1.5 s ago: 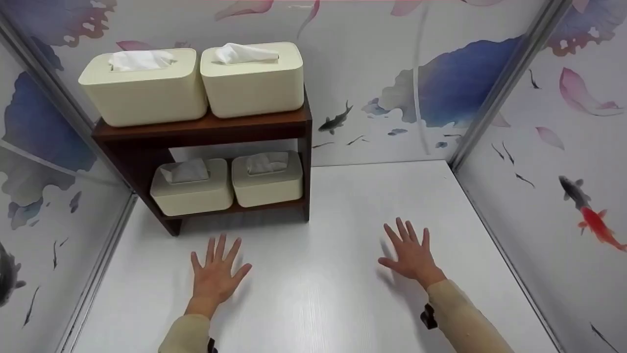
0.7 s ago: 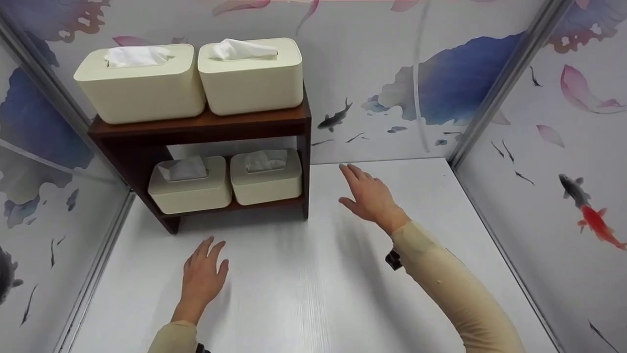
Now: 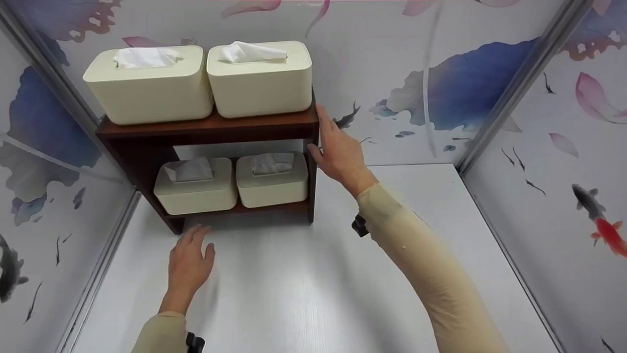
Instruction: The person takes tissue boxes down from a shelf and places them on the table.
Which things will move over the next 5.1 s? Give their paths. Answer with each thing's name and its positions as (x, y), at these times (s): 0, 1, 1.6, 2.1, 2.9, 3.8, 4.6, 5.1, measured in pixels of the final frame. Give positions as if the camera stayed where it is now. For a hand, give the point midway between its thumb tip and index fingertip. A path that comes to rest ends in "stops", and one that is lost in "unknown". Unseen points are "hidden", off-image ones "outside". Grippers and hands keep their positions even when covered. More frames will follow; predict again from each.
brown wooden shelf: (220, 156) (219, 156) (230, 158) (248, 164) (272, 170) stops
left hand: (216, 236) (122, 142) (132, 139) (150, 145) (180, 152) (187, 152) (191, 153) (192, 154)
right hand: (318, 127) (319, 126) (331, 130) (351, 138) (380, 148) (409, 114) (351, 79) (314, 82)

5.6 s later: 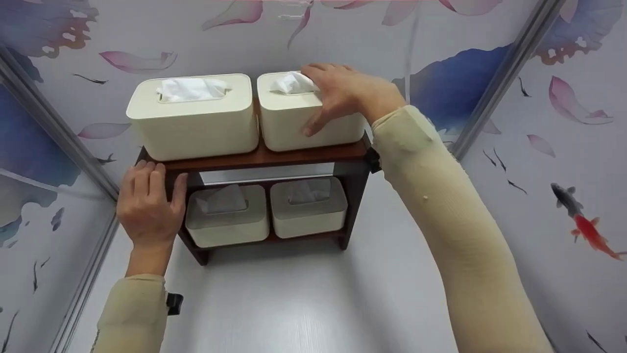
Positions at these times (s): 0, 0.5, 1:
cream tissue box: (312, 110) (313, 109) (322, 97)
right hand: (305, 104) (305, 102) (315, 95)

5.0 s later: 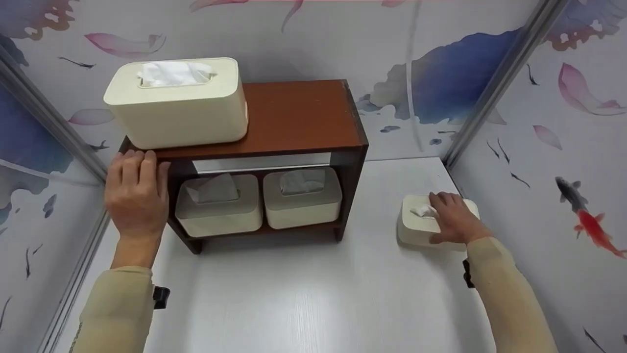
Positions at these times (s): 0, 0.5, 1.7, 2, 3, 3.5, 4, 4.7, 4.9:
cream tissue box: (437, 222) (450, 227) (457, 223) (457, 223) (423, 236) stops
right hand: (433, 218) (446, 224) (442, 221) (438, 224) (406, 163) (392, 101) (291, 74) (184, 81) (180, 88)

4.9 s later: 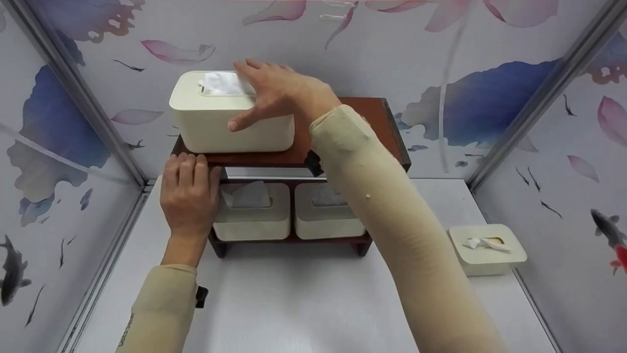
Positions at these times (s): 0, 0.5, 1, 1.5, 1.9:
cream tissue box: (233, 111) (233, 108) (259, 99) (290, 97) (336, 88)
right hand: (237, 97) (239, 103) (265, 91) (294, 91) (345, 79)

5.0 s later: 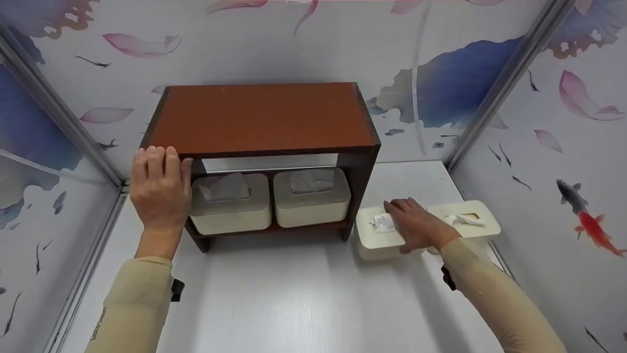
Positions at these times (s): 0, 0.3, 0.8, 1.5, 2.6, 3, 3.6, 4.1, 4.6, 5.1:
right hand: (396, 227) (393, 230) (396, 233) (401, 229) (385, 236) (358, 254) (313, 239) (300, 209) (294, 196) (293, 196)

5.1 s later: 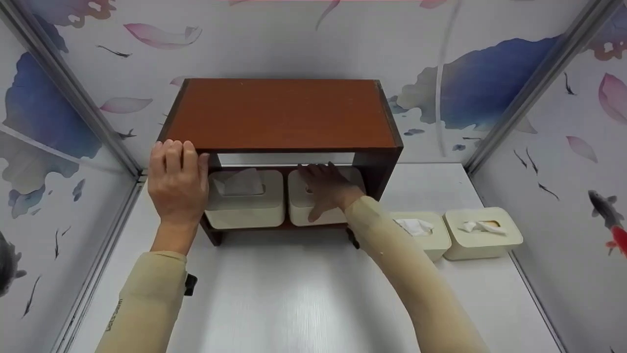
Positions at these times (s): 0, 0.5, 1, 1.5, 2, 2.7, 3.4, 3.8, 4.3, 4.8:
cream tissue box: (326, 196) (326, 196) (325, 198) (327, 203) (330, 211) (337, 237) (346, 261) (356, 276) (370, 282) (393, 283)
right hand: (307, 194) (305, 194) (304, 197) (305, 204) (311, 215) (320, 240) (327, 267) (336, 279) (353, 283) (375, 283)

